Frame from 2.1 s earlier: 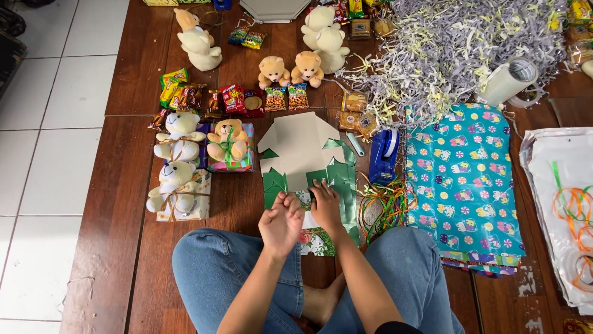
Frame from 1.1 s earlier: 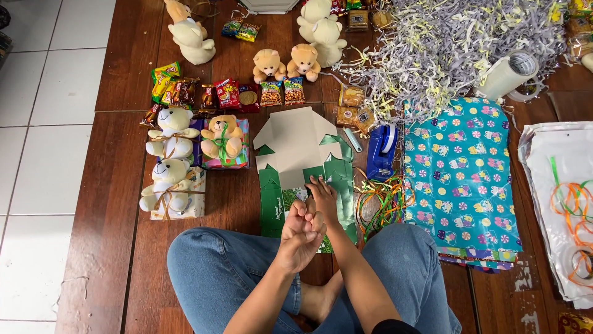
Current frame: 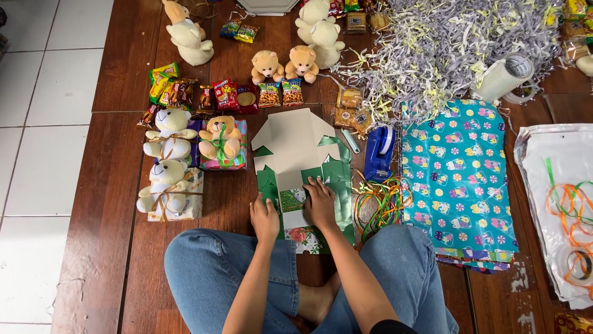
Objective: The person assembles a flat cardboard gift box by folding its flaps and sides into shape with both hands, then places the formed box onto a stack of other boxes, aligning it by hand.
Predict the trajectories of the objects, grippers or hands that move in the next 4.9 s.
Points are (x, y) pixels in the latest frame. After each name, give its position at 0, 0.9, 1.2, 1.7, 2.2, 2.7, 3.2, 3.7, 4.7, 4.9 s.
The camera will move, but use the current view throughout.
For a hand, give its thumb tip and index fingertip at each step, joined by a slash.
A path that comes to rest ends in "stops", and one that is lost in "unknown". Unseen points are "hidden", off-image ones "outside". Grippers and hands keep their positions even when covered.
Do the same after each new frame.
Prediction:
left hand: (269, 201)/(261, 194) (323, 223)/(305, 191) (323, 225)/(307, 188) (322, 233)/(310, 189) (324, 231)/(309, 189) (322, 232)/(309, 188) (323, 231)/(309, 188) stops
right hand: (309, 198)/(303, 187) (315, 196)/(307, 176) (315, 195)/(306, 180) (319, 192)/(315, 175) (319, 193)/(318, 177) (327, 213)/(320, 198) (323, 194)/(315, 172) (322, 194)/(314, 167) (326, 198)/(323, 184) (326, 191)/(318, 167)

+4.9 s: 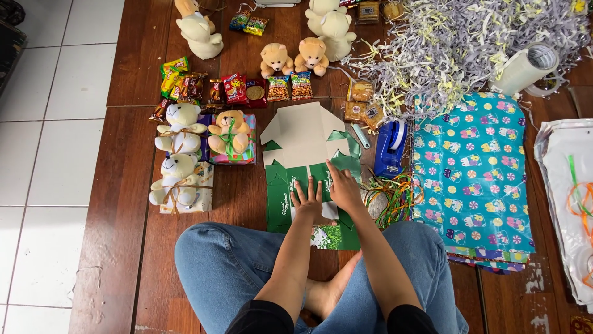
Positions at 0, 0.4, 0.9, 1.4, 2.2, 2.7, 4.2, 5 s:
right hand: (336, 184)/(328, 160) (333, 191)/(329, 171) (333, 204)/(332, 198) (331, 185)/(325, 162) (334, 196)/(333, 186) (330, 203)/(335, 206) (330, 194)/(334, 194) (328, 194)/(326, 182)

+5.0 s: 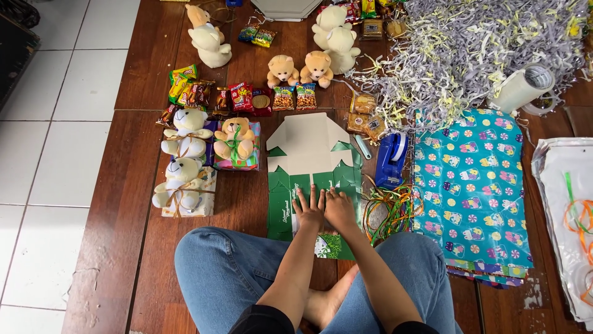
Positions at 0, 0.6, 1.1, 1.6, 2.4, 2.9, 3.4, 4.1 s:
left hand: (333, 234)/(320, 190) (327, 230)/(321, 191) (333, 232)/(320, 191) (332, 232)/(321, 189) (310, 214)/(311, 182) (305, 198)/(300, 181) (303, 203)/(301, 185) (304, 222)/(307, 214)
right hand: (329, 206)/(327, 194) (331, 221)/(336, 223) (323, 204)/(324, 206) (324, 202)/(324, 204) (311, 205)/(310, 190) stops

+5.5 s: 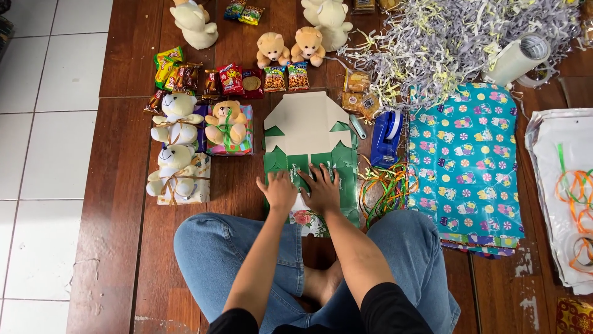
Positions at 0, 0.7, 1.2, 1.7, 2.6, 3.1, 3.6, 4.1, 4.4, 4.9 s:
green and beige cardboard gift box: (308, 154) (308, 155) (307, 154) (306, 153) (306, 154) (305, 156) (305, 156) (304, 156) (306, 160) (329, 182)
left hand: (286, 185)/(288, 175) (295, 190)/(293, 172) (300, 205)/(296, 193) (297, 172)/(290, 157) (304, 204)/(299, 210) (289, 195)/(279, 187) (293, 194)/(284, 184) (290, 188)/(283, 178) (287, 184)/(281, 168) (278, 189)/(283, 175)
right hand: (301, 188)/(298, 171) (301, 189)/(298, 174) (301, 188)/(297, 172) (301, 187)/(300, 174) (302, 186)/(297, 173) (309, 180)/(320, 158) (325, 182)/(334, 173) (321, 183)/(330, 175) (321, 178)/(326, 170) (377, 166)/(359, 161)

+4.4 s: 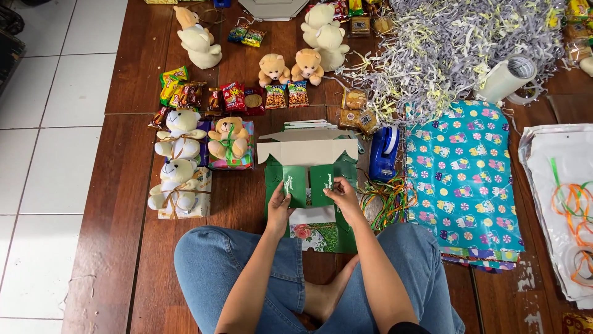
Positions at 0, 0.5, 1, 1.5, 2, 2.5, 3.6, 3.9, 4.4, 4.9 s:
green and beige cardboard gift box: (308, 172) (330, 193) (333, 166) (334, 173) (319, 167) (305, 185) stops
left hand: (289, 195)/(283, 180) (280, 201)/(285, 187) (257, 183)/(263, 171) (304, 208)/(300, 204) (289, 194)/(288, 194) (281, 204)/(283, 193) (308, 222)/(292, 194) (306, 226)/(302, 188) (302, 215)/(313, 186) (301, 210)/(313, 186)
right hand: (322, 189)/(327, 182) (376, 178)/(359, 173) (373, 175)/(390, 162) (357, 190)/(370, 191) (344, 193)/(360, 183) (318, 233)/(324, 242) (321, 205)/(317, 182) (317, 213)/(310, 197) (328, 196)/(326, 176) (327, 194)/(322, 183)

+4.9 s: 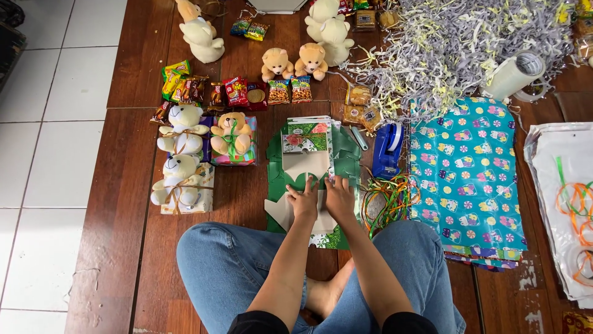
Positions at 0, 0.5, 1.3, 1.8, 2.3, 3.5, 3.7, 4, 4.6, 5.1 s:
left hand: (305, 207)/(317, 183) (304, 207)/(317, 182) (305, 206)/(317, 181) (304, 206)/(317, 181) (303, 207)/(316, 181) (303, 203)/(316, 182) (305, 201)/(316, 181) (305, 198)/(315, 181) (310, 192)/(316, 179) (306, 196)/(317, 180)
right hand: (332, 191)/(326, 180) (329, 192)/(321, 178) (327, 201)/(325, 194) (331, 192)/(321, 172) (328, 193)/(325, 194) (328, 191)/(326, 177) (327, 192)/(321, 173) (325, 191)/(321, 181) (322, 192)/(319, 173) (321, 198)/(320, 189)

